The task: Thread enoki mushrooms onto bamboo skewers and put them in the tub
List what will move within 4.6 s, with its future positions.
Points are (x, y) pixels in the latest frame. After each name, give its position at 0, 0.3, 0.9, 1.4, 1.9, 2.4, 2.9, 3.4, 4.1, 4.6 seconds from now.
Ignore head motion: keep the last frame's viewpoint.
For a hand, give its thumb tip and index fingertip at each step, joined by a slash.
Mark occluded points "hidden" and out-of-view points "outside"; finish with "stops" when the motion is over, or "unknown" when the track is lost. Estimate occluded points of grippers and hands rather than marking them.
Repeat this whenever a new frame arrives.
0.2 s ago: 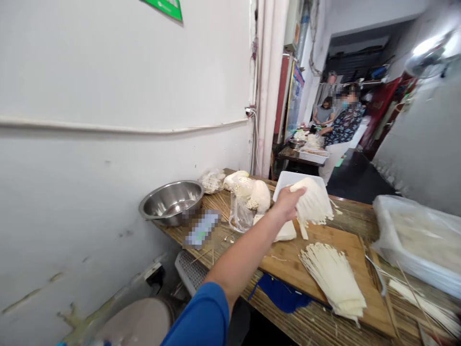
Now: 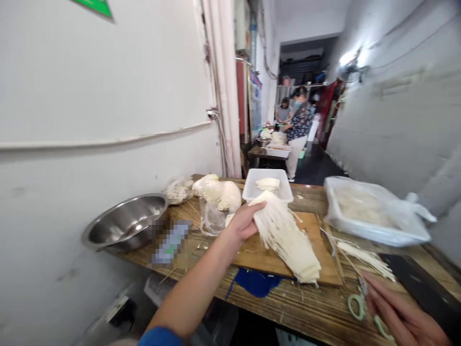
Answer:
fan-shaped slice of enoki mushrooms: (274, 220) (299, 313) (296, 339) (294, 344) (296, 344) outside outside outside outside outside
bamboo skewer: (360, 275) (377, 320) outside outside outside outside outside outside outside outside
left hand: (272, 205)/(274, 202) (290, 281)/(295, 273) (297, 322)/(300, 319) (301, 343)/(305, 336) outside/(309, 338) outside/(310, 341) outside outside outside outside
right hand: (375, 305)/(361, 278) (395, 340)/(361, 304) outside/(346, 334) outside outside outside outside outside outside outside

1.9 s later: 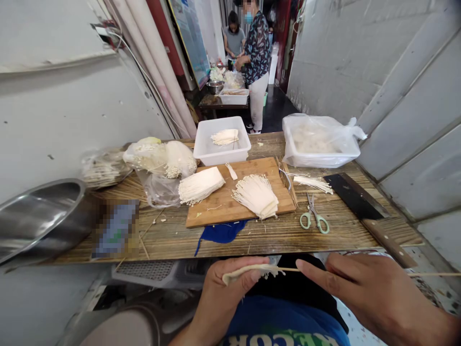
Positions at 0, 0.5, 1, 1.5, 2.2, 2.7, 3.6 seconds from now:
fan-shaped slice of enoki mushrooms: (252, 272) (252, 275) (254, 278) (260, 284) (267, 294) (269, 297) (278, 304)
bamboo skewer: (353, 272) (357, 273) (358, 277) (361, 279) (362, 290) (368, 297) (362, 302)
left hand: (259, 272)/(264, 262) (260, 272)/(265, 264) (263, 276)/(268, 267) (269, 281)/(274, 273) (283, 293)/(287, 288) (285, 296)/(290, 290) (294, 306)/(298, 300)
right hand: (332, 282)/(298, 262) (341, 278)/(302, 262) (337, 291)/(304, 265) (345, 287)/(307, 272) (332, 302)/(301, 280) (337, 313)/(306, 285) (331, 315)/(298, 286)

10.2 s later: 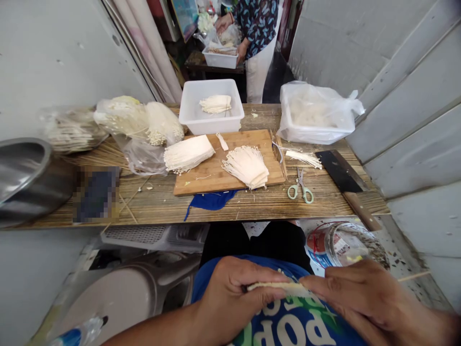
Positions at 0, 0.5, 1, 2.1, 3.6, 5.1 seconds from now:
fan-shaped slice of enoki mushrooms: (279, 287) (281, 288) (283, 274) (285, 282) (290, 278) (288, 287)
left hand: (286, 294)/(295, 286) (288, 294)/(295, 287) (280, 274)/(289, 266) (285, 282)/(290, 279) (287, 276)/(297, 275) (286, 312)/(300, 298)

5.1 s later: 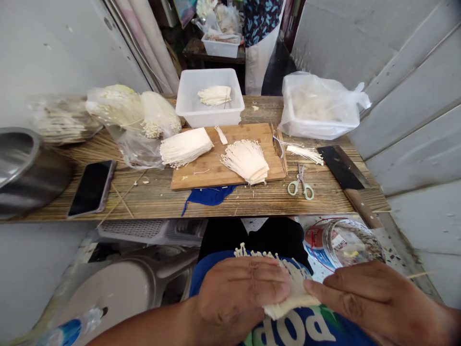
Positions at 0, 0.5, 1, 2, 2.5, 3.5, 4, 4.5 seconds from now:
fan-shaped slice of enoki mushrooms: (287, 288) (288, 292) (289, 291) (292, 294) (293, 292) (289, 285) (288, 285) (280, 263)
bamboo skewer: (346, 289) hidden hidden (342, 288) (342, 290) hidden hidden (327, 258)
left hand: (284, 315)/(299, 301) (287, 319)/(300, 302) (290, 327)/(295, 282) (280, 313)/(300, 303) (278, 311)/(297, 297) (276, 311)/(296, 298) (277, 309)/(305, 295) (276, 259)/(285, 260)

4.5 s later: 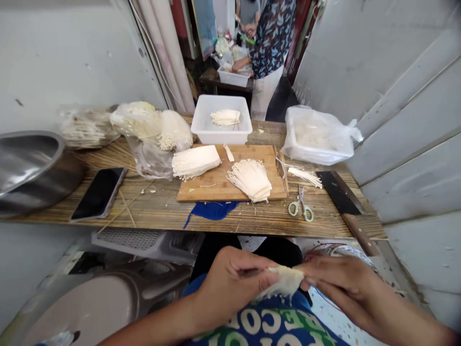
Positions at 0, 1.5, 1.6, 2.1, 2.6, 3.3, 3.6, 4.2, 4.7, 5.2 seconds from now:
fan-shaped slice of enoki mushrooms: (283, 282) (279, 243) (282, 226) (300, 164) (270, 180) (265, 181) (265, 182) (264, 183) (264, 180) (267, 177)
bamboo skewer: (328, 280) (316, 244) (319, 229) (279, 188) (258, 202) (256, 203) (256, 203) (255, 205) (254, 200) (261, 196)
left hand: (280, 277)/(288, 279) (277, 226)/(274, 205) (262, 204)/(257, 181) (282, 168)/(275, 165) (269, 180)/(265, 183) (249, 176)/(255, 177) (249, 179)/(255, 179) (248, 178)/(255, 178) (253, 183)/(257, 178) (258, 176)/(263, 177)
right hand: (311, 283)/(301, 289) (318, 247)/(303, 254) (323, 231)/(303, 235) (278, 194)/(271, 180) (260, 210)/(249, 208) (258, 211)/(248, 212) (259, 210)/(249, 212) (259, 214)/(249, 218) (259, 210)/(251, 214) (268, 207)/(258, 204)

